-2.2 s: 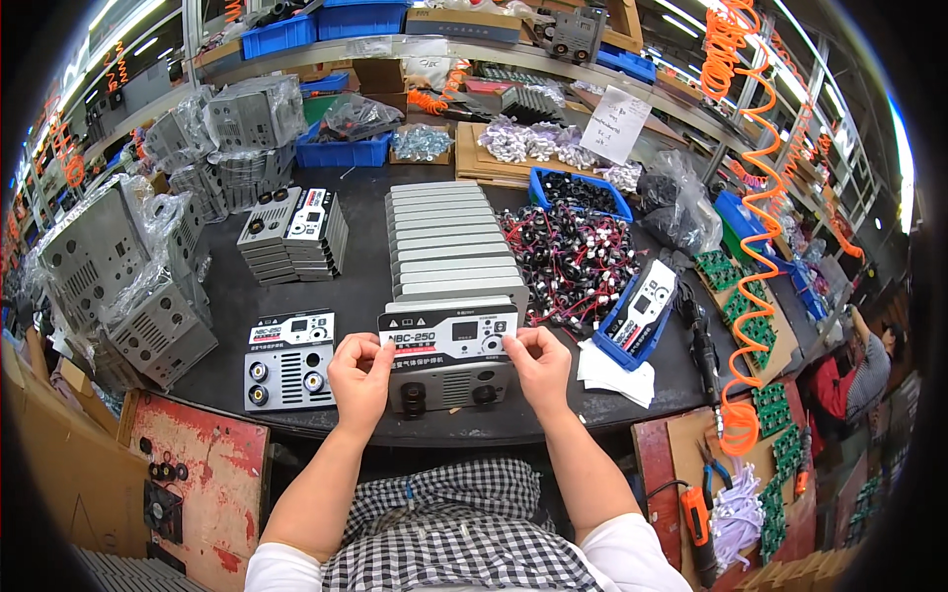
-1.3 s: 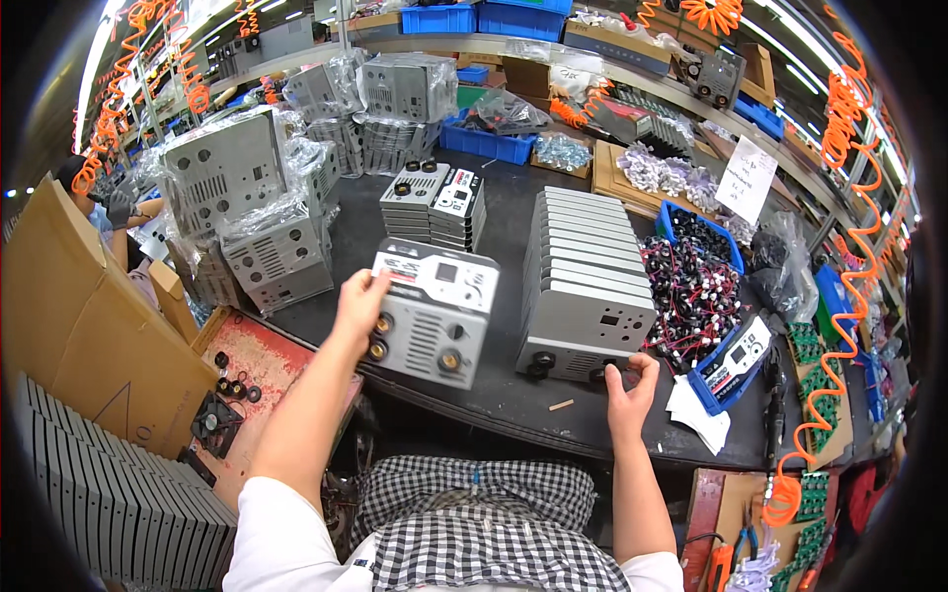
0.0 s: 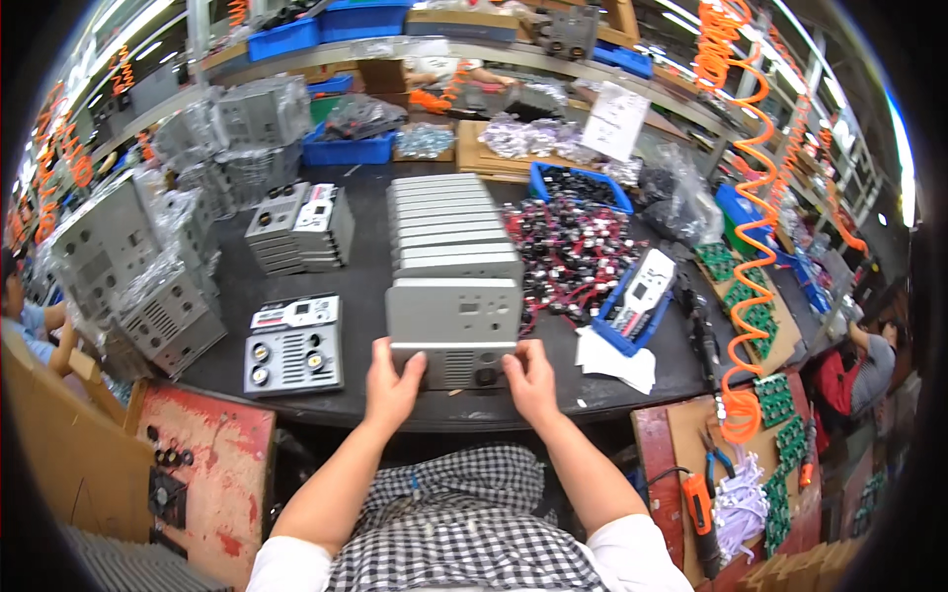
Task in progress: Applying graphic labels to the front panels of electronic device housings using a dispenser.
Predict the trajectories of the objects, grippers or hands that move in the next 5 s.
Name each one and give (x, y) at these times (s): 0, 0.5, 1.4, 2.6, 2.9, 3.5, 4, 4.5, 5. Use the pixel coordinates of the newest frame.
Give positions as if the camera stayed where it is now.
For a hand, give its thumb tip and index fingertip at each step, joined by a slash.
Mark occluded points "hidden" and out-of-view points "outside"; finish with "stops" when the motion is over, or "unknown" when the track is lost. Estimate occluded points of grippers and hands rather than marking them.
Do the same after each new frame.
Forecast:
NBC-250 graphic label: (641, 295) (639, 294) (491, 396) (434, 343) (445, 342) (455, 361) (455, 331) (455, 316) (458, 314)
white label backing paper: hidden hidden hidden (588, 355) (609, 361) (617, 361) stops
left hand: (419, 355)/(399, 342) (410, 359)/(394, 348) (459, 478)/(476, 385) (350, 348)/(361, 348) (371, 368)/(384, 366) (475, 452)/(455, 426) (390, 339)/(390, 344) (400, 328)/(392, 339) (401, 326)/(390, 339)
right hand: (506, 356)/(517, 351) (643, 302)/(668, 270) (456, 424)/(464, 416) (622, 373)/(616, 367) (645, 385)/(637, 372) (464, 435)/(472, 420) (514, 358)/(519, 358) (511, 325)/(517, 330) (512, 324)/(518, 330)

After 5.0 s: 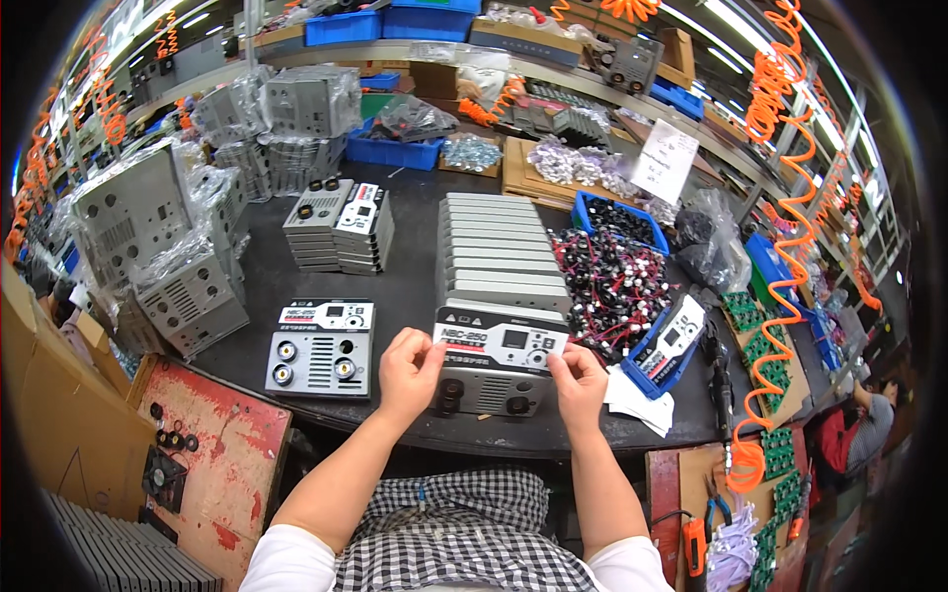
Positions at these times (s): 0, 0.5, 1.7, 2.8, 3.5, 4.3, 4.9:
grey metal front panel: (495, 367) (495, 367) (323, 346) stops
grey metal front panel: hidden hidden (500, 332) (480, 349) (503, 352) stops
NBC-250 graphic label: (499, 340) (491, 341) (328, 310) stops
NBC-250 graphic label: (671, 339) (671, 339) (671, 339) (671, 339) (673, 341) (543, 412) (548, 418)
left hand: (441, 345)/(428, 356) (437, 344)/(420, 357) (303, 321)/(276, 309) (438, 357)/(428, 360) (453, 373)/(442, 362) (516, 465)/(527, 399) (515, 445)/(521, 405)
right hand: (550, 357)/(555, 362) (544, 351)/(552, 362) (532, 359)/(551, 350) (606, 344)/(626, 327) (690, 334)/(700, 335) (520, 424)/(522, 428) (517, 431)/(522, 444)

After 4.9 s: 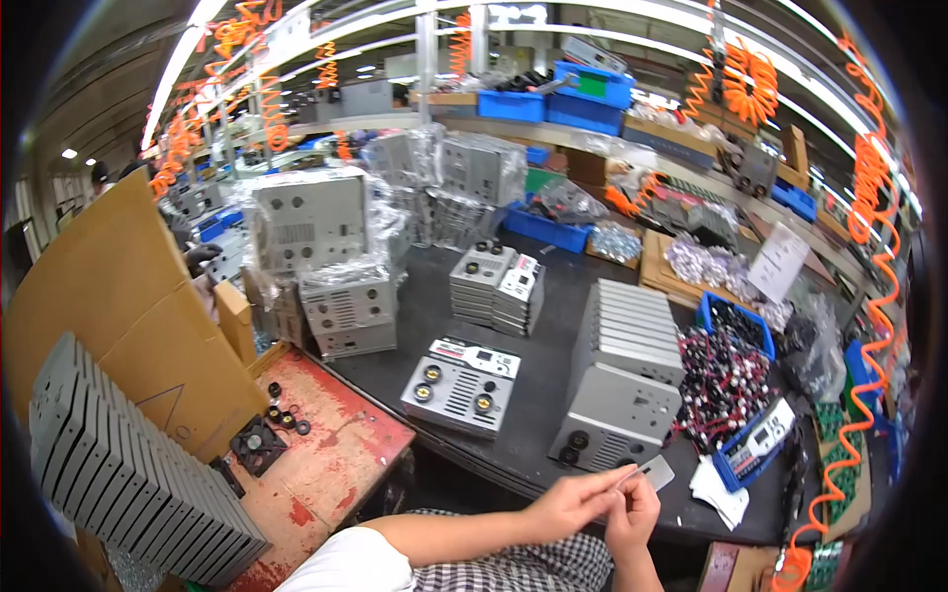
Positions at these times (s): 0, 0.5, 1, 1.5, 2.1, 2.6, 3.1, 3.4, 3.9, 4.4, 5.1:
grey metal front panel: (615, 420) (615, 420) (615, 420) (615, 420) (615, 420) (615, 420) (615, 420) (615, 420) (615, 420) (594, 453) (459, 378)
NBC-250 graphic label: (646, 477) (603, 414) (624, 418) (620, 432) (623, 415) (624, 405) (624, 404) (623, 403) (621, 403) (599, 439) (475, 347)
white label backing paper: hidden (701, 496) (712, 489) stops
left hand: (613, 495)/(626, 465) (537, 403)/(544, 407) (568, 445)/(573, 443) (597, 499)/(596, 482) (570, 401)/(566, 402) (578, 397)/(565, 404) (578, 396)/(565, 404) (576, 395)/(562, 403) (574, 395)/(555, 402) (554, 416)/(548, 408) (457, 345)/(438, 323)
right hand: (615, 487)/(616, 499) (723, 520)/(724, 509) (741, 510)/(748, 500) (603, 490)/(607, 485) (658, 452)/(663, 455) (658, 431)/(661, 437) (659, 428)/(661, 436) (657, 426)/(660, 434) (653, 420)/(660, 434) (635, 466)/(651, 476) (631, 435)/(644, 427)

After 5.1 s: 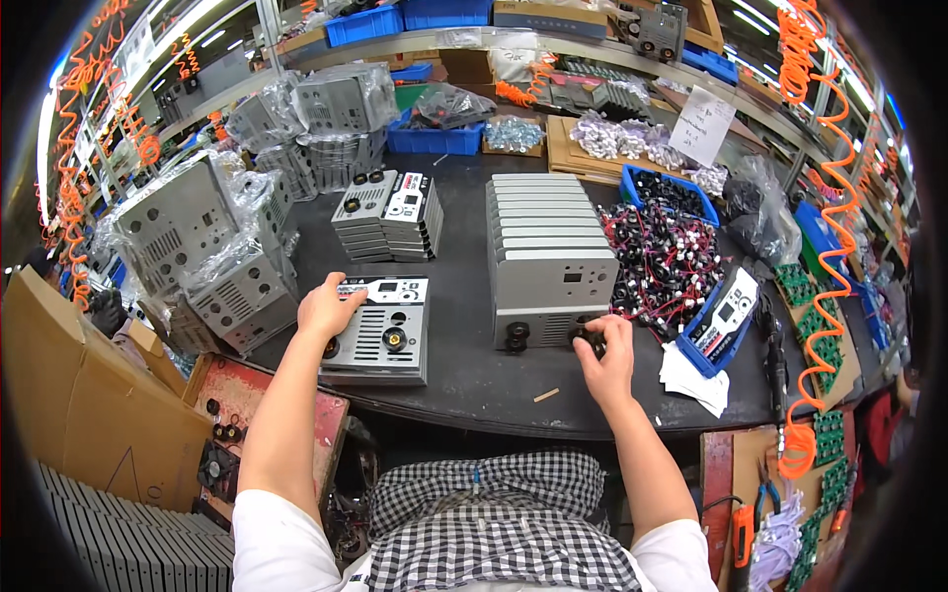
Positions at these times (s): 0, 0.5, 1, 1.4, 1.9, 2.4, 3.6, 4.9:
grey metal front panel: (552, 303) (553, 303) (549, 324) stops
NBC-250 graphic label: (724, 314) (724, 314) (724, 314) (722, 316) (724, 314) (721, 301) (580, 384) (579, 354)
left hand: (362, 294)/(337, 276) (411, 298)/(396, 266) (493, 329)/(481, 330) (489, 329)/(480, 336) (467, 340)/(464, 341) (492, 380)/(491, 371) (548, 456)/(546, 386) (573, 424)/(564, 409)
right hand: (578, 343)/(591, 330) (583, 316)/(603, 311) (592, 344)/(608, 337) (728, 319)/(750, 293) (737, 310)/(751, 304) (724, 312)/(723, 316) (539, 412)/(541, 417) (597, 417)/(604, 406)

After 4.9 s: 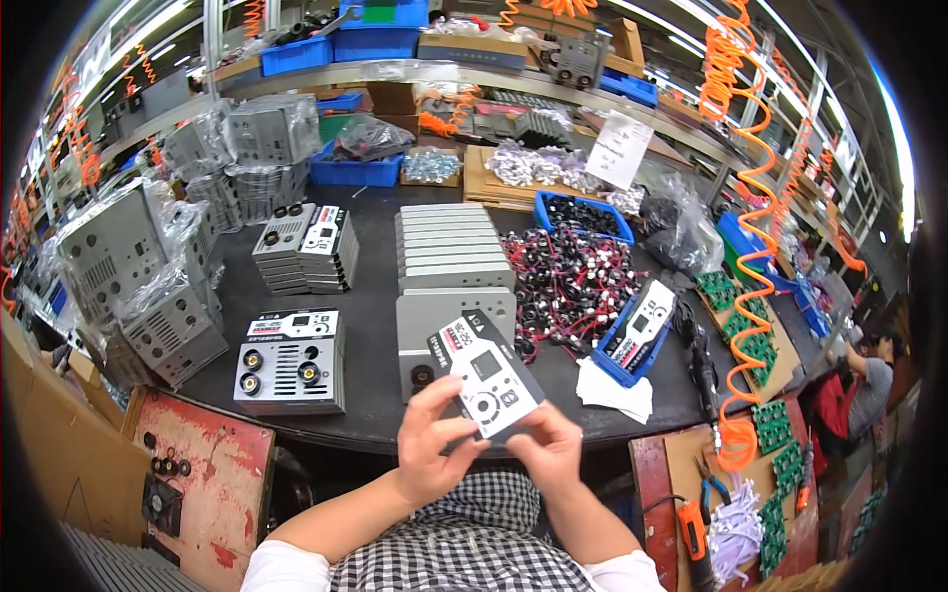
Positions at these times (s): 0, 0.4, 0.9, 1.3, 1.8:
NBC-250 graphic label: (483, 371) (455, 356) (459, 323) stops
left hand: (484, 438)/(471, 424) (405, 364)/(392, 346) (410, 328)/(405, 336) stops
right hand: (510, 431)/(516, 420) (513, 381)/(515, 385) (516, 332)/(519, 335) (514, 330)/(516, 333) (508, 327)/(512, 333)

